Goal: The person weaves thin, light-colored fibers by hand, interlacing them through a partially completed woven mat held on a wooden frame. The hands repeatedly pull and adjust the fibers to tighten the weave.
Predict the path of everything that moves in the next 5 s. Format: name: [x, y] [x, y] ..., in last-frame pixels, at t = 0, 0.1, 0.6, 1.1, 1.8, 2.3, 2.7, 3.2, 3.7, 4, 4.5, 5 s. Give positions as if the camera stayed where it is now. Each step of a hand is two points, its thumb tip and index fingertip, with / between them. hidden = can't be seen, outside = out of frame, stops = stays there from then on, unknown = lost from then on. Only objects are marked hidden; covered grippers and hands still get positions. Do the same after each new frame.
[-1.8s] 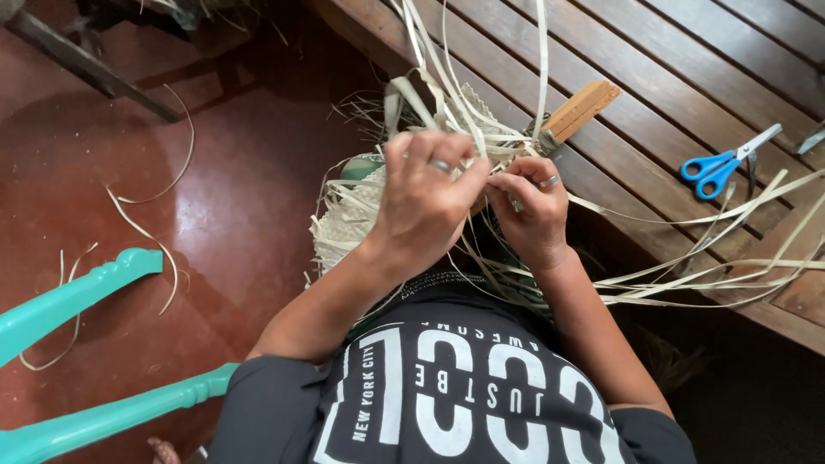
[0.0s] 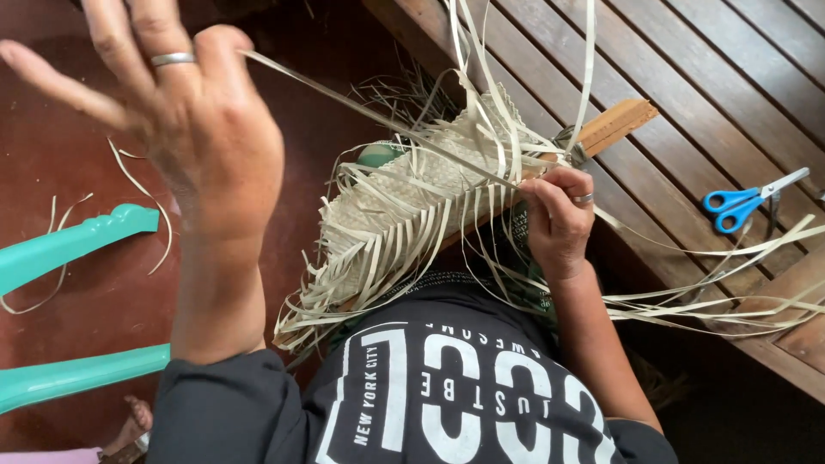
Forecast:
woven straw mat with loose fibers on a wooden frame: [412, 200] [410, 201] [414, 188] [427, 179] [428, 180] [428, 180] [426, 182] [434, 183] [433, 182] [433, 183] [421, 189] [421, 199]
left hand: [223, 17]/[229, 51] [255, 58]/[262, 55] [482, 182]/[475, 188] [500, 206]/[489, 209] [500, 210]/[493, 214] [504, 216]/[491, 222] [502, 214]/[490, 218] [504, 220]/[496, 223] [507, 220]/[505, 219] [511, 225]/[509, 226] [513, 230]/[507, 226] [491, 195]/[492, 205]
right hand: [528, 184]/[526, 184] [522, 186]/[522, 184] [530, 178]/[528, 172] [531, 202]/[520, 204] [532, 204]/[524, 211] [539, 213]/[538, 210] [545, 204]/[539, 208] [520, 212]/[521, 201] [548, 234]/[564, 222] [516, 211]/[526, 204] [535, 301]/[546, 294] [505, 243]/[511, 248]

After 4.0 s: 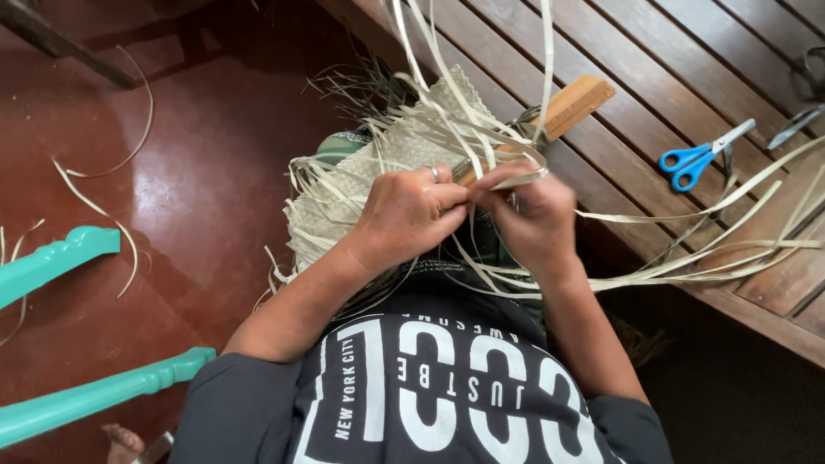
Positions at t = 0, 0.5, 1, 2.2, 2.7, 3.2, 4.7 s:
woven straw mat with loose fibers on a wooden frame: [384, 171] [372, 179] [375, 189] [371, 203] [368, 199] [370, 205] [384, 198]
left hand: [468, 206]/[467, 208] [471, 211]/[465, 207] [444, 178]/[445, 188] [471, 196]/[472, 194] [481, 200]/[477, 206] [489, 230]/[492, 238] [496, 226]/[495, 228]
right hand: [470, 192]/[478, 183] [494, 281]/[503, 272] [466, 225]/[472, 229] [518, 173]/[524, 175] [489, 267]/[519, 255] [510, 231]/[507, 236] [528, 253]/[529, 246]

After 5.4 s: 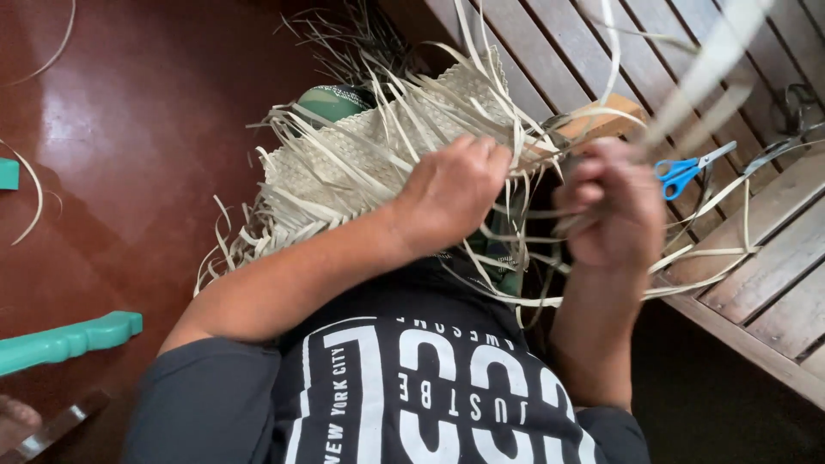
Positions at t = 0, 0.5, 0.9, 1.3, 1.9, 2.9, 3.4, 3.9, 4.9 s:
woven straw mat with loose fibers on a wooden frame: [380, 164] [371, 163] [371, 156] [365, 157] [366, 154] [374, 149] [373, 151] [375, 153] [398, 159]
left hand: [481, 167]/[485, 177] [485, 174]/[483, 177] [498, 166]/[484, 170] [492, 159]/[484, 170] [481, 151]/[487, 171] [501, 168]/[493, 179] [500, 154]/[492, 179] [477, 150]/[492, 166] [505, 5]/[494, 7]
right hand: [592, 157]/[586, 153] [515, 155]/[523, 155] [478, 219]/[488, 211] [493, 194]/[499, 186] [589, 168]/[600, 157] [487, 226]/[511, 212] [489, 189]/[497, 182] [593, 188]/[610, 149] [521, 261]/[516, 253]

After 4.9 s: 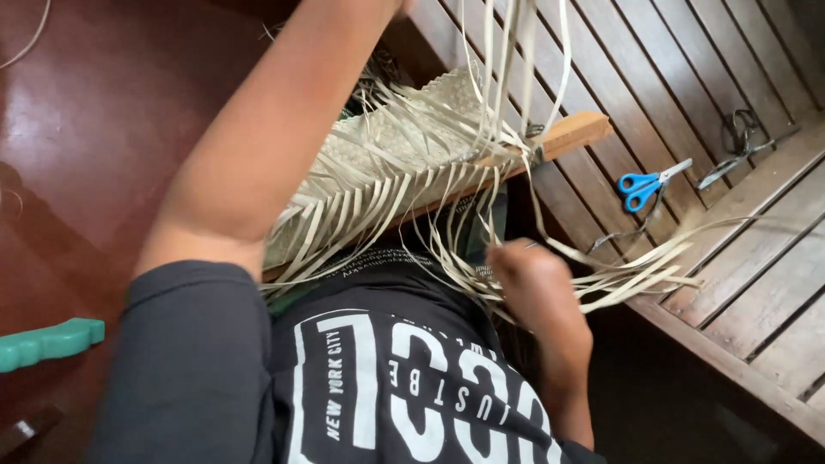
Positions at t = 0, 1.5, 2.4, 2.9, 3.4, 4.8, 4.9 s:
woven straw mat with loose fibers on a wooden frame: [380, 164] [362, 167] [367, 161] [359, 168] [364, 168] [356, 177] [355, 177]
left hand: [484, 23]/[474, 25] [443, 167]/[450, 147] [485, 202]/[508, 128] [447, 160]/[470, 144] [492, 186]/[514, 182] unknown
right hand: [497, 265]/[492, 258] [539, 155]/[553, 130] [511, 162]/[514, 159] [502, 168]/[506, 174] [492, 184]/[500, 176] [485, 192]/[485, 191] [480, 192]/[482, 190]

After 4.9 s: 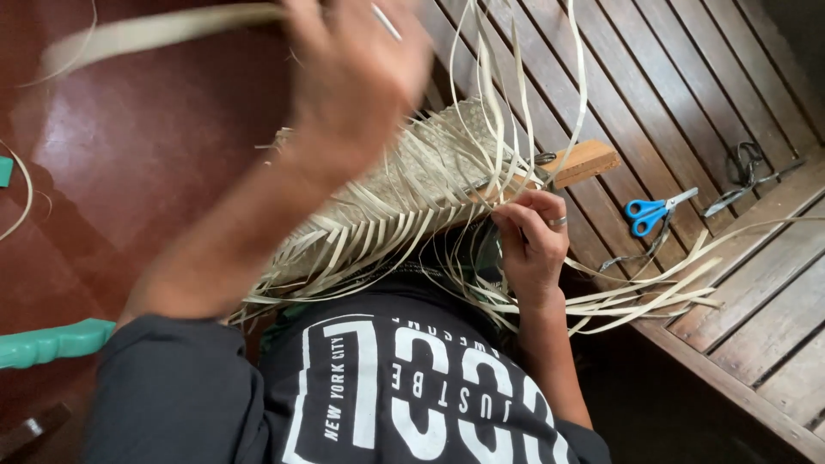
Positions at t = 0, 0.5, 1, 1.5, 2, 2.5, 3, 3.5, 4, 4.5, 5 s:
woven straw mat with loose fibers on a wooden frame: [383, 191] [383, 185] [391, 180] [391, 181] [388, 182] [397, 175] [395, 177] [398, 178] stops
left hand: [380, 39]/[391, 47] [468, 181]/[465, 189] [483, 213]/[467, 218] [482, 219]/[472, 225] [483, 221]/[471, 228] [486, 221]/[475, 233] [491, 221]/[475, 231] [492, 224]/[487, 228] [496, 220]/[486, 214] [493, 207]/[490, 215] [491, 213]/[486, 218]
right hand: [497, 209]/[500, 207] [507, 198]/[516, 191] [504, 222]/[503, 221] [524, 226]/[509, 227] [498, 227]/[490, 227] [515, 241]/[533, 227] [499, 254]/[509, 253] [497, 246]/[500, 246] [471, 254]/[478, 257] [572, 244]/[576, 239] [519, 216]/[526, 216]

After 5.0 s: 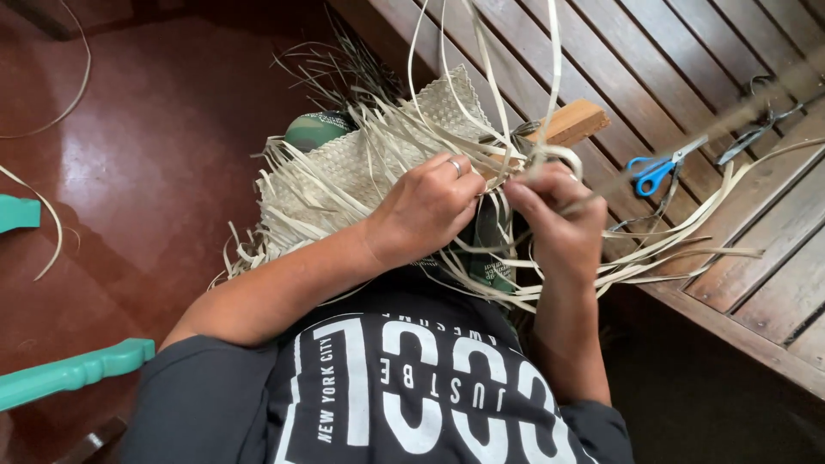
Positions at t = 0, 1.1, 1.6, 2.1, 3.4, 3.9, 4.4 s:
left hand: [472, 192]/[466, 197] [480, 182]/[469, 185] [478, 182]/[477, 187] [493, 190]/[483, 188] [486, 172]/[488, 177] [493, 168]/[483, 177] [496, 175]/[494, 177]
right hand: [498, 191]/[506, 190] [511, 196]/[507, 193] [498, 175]/[501, 171] [486, 241]/[493, 237] [526, 173]/[534, 179] [529, 206]/[555, 200] [516, 184]/[526, 174]

